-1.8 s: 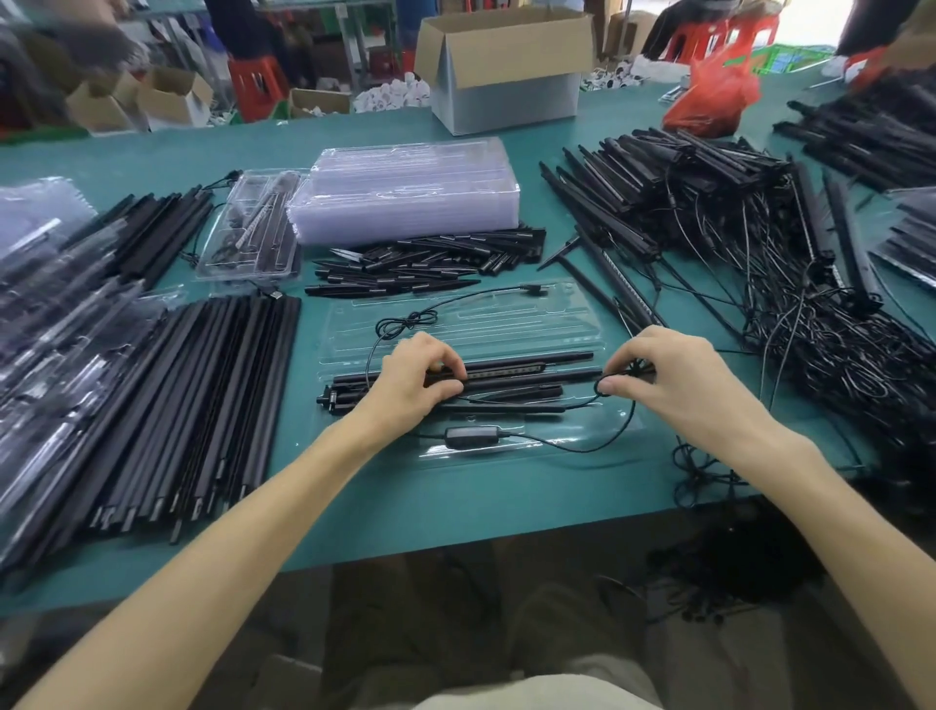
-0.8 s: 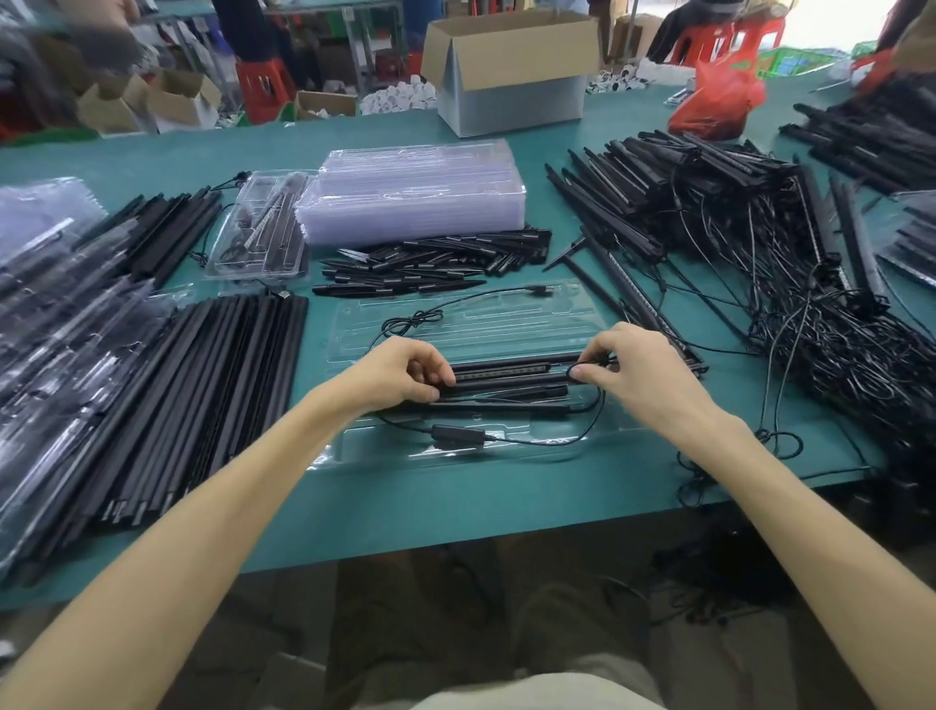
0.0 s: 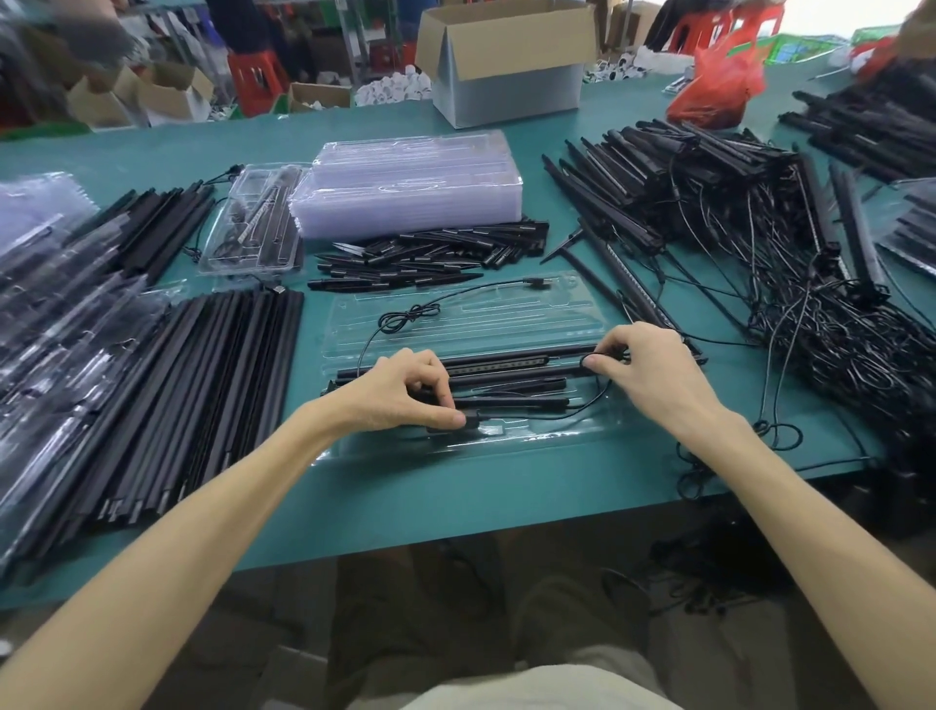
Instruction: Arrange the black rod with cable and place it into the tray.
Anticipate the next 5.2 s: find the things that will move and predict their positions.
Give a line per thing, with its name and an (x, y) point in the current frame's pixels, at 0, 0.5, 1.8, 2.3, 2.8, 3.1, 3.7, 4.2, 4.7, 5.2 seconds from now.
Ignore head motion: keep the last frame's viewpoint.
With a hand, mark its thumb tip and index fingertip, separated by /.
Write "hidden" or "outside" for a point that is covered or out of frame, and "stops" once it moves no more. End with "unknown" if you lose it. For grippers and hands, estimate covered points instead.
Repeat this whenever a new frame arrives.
left hand: (467, 423)/(449, 416) (482, 413)/(453, 414) (497, 426)/(477, 413) (524, 382)/(522, 380) (543, 407)/(535, 393) (551, 427)/(535, 396) (547, 420)/(528, 396) stops
right hand: (585, 357)/(596, 360) (581, 363)/(589, 363) (647, 386)/(625, 358) (621, 359)/(604, 331) (580, 379)/(581, 355) (595, 352)/(597, 334) (631, 381)/(619, 341) (669, 369)/(653, 362) (617, 370)/(635, 365) (589, 389)/(592, 347)

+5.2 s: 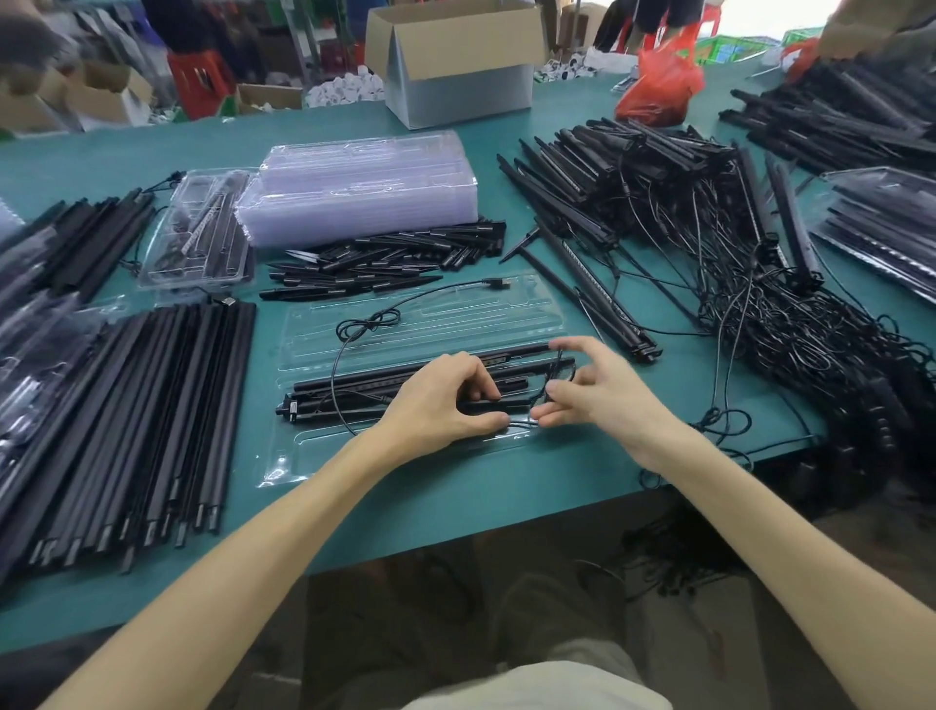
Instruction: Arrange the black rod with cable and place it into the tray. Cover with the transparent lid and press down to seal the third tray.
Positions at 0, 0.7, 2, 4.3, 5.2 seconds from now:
black rod with cable: (433, 381) (434, 382) (436, 382) (415, 386) (426, 387)
left hand: (510, 419)/(492, 397) (512, 420)/(494, 399) (519, 411)/(498, 390) (524, 437)/(538, 391) (528, 437)/(540, 375)
right hand: (552, 388)/(553, 345) (538, 396)/(585, 418) (554, 436)/(541, 409) (416, 291)/(441, 288) (474, 302)/(484, 298)

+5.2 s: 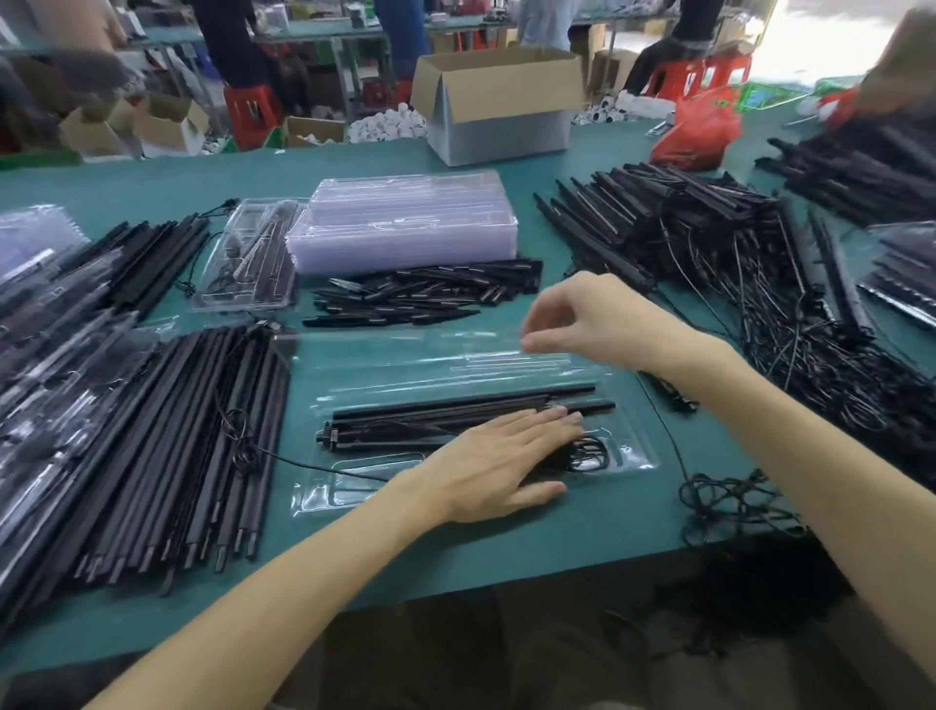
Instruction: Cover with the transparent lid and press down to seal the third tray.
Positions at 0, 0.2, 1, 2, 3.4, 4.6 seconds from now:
black rod with cable: (462, 422) (464, 431) (464, 424) (468, 422) (461, 393) (458, 394)
clear plastic tray with hinged lid: (468, 422) (472, 442) (458, 440) (471, 439) (463, 406) (460, 407)
left hand: (564, 479)/(577, 417) (565, 479)/(575, 416) (518, 502)/(540, 441) (565, 435)/(555, 381) (546, 405)/(549, 360) (514, 382)/(539, 369)
right hand: (518, 343)/(526, 339) (560, 374)/(560, 382) (583, 428)/(584, 409) (632, 402)/(628, 387) (603, 416)/(608, 431) (603, 421)/(612, 436)

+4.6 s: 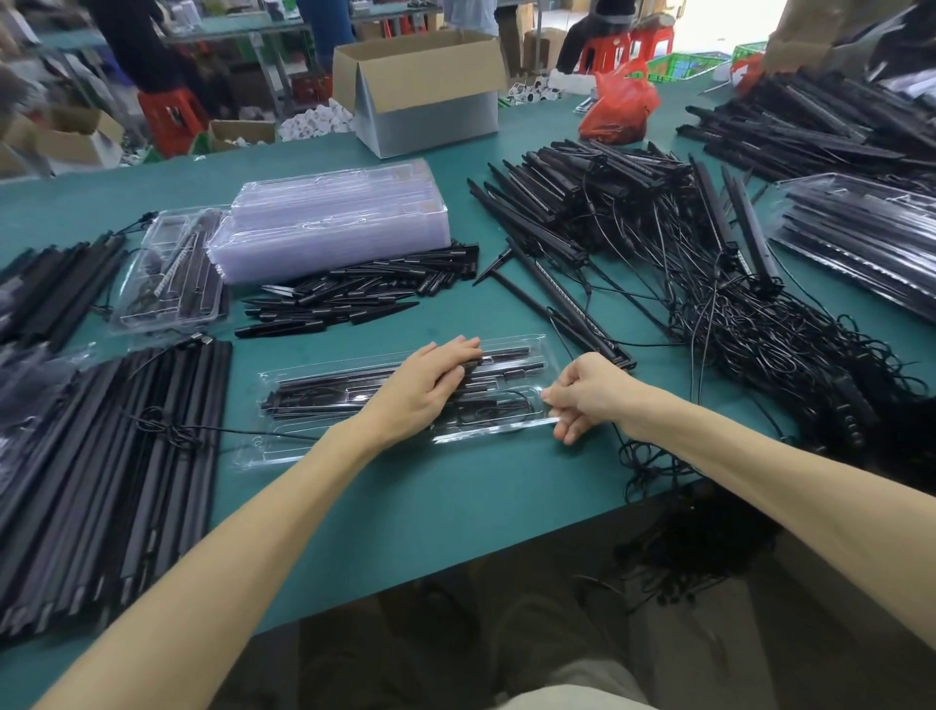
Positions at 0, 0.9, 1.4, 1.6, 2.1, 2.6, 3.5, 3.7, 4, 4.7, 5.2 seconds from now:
black rod with cable: (399, 388) (405, 386) (411, 382) (413, 384) (413, 384) (412, 375) stops
clear plastic tray with hinged lid: (402, 401) (407, 399) (415, 394) (418, 397) (418, 397) (417, 380) stops
left hand: (455, 369)/(479, 353) (457, 370)/(480, 350) (399, 401)/(396, 384) (403, 421)/(403, 416) (406, 432)/(397, 416) (403, 396)/(392, 392) (392, 393)/(389, 380) (393, 394)/(389, 380) (395, 400)/(388, 386) (394, 381)/(392, 379) (394, 389)/(390, 381)
right hand: (544, 396)/(554, 410) (544, 392)/(551, 408) (551, 387)/(560, 402) (552, 381)/(573, 400) (456, 420)/(464, 393) (449, 390)/(437, 390) (442, 373)/(440, 372) (433, 375)/(432, 366) stops

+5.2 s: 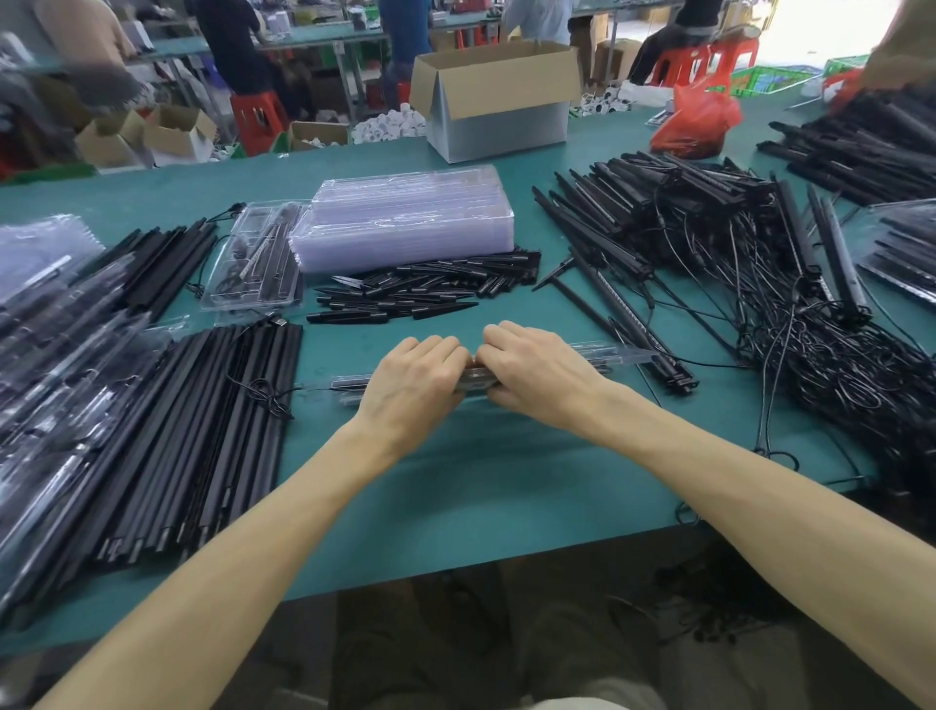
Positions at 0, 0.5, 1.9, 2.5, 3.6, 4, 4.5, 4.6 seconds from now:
clear plastic tray with hinged lid: (477, 373) (479, 379) (480, 394) (483, 398) (492, 394) stops
left hand: (453, 384)/(450, 375) (452, 388)/(452, 381) (468, 407)/(458, 411) (475, 427)/(464, 406) (418, 446)/(399, 399) (431, 443)/(429, 375) (432, 448)/(440, 376) (434, 447)/(446, 374)
right hand: (494, 377)/(497, 367) (506, 387)/(505, 377) (511, 408)/(508, 411) (501, 410)/(512, 418) (529, 417)/(512, 412) (506, 443)/(501, 408) (471, 448)/(474, 386) (470, 451)/(477, 387)

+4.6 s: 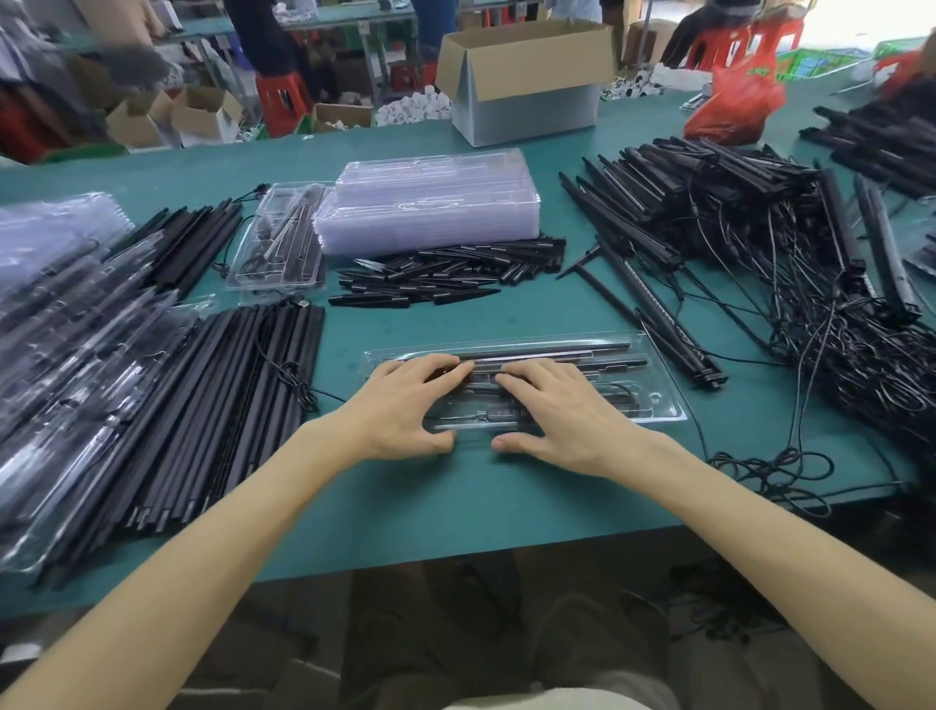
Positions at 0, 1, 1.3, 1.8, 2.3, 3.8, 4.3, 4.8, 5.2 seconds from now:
left hand: (455, 431)/(469, 359) (476, 371)/(469, 330) (438, 371)/(453, 349) (406, 434)/(413, 419) (385, 429)/(386, 408) (333, 419)/(337, 415) (336, 425)/(334, 426) (339, 441)/(309, 466) (380, 456)/(361, 443)
right hand: (492, 437)/(500, 373) (483, 431)/(505, 377) (481, 428)/(502, 379) (483, 433)/(499, 379) (488, 429)/(490, 388) (420, 416)/(423, 401) (413, 408)/(425, 409) (413, 421)/(429, 417) (419, 430)/(423, 406)

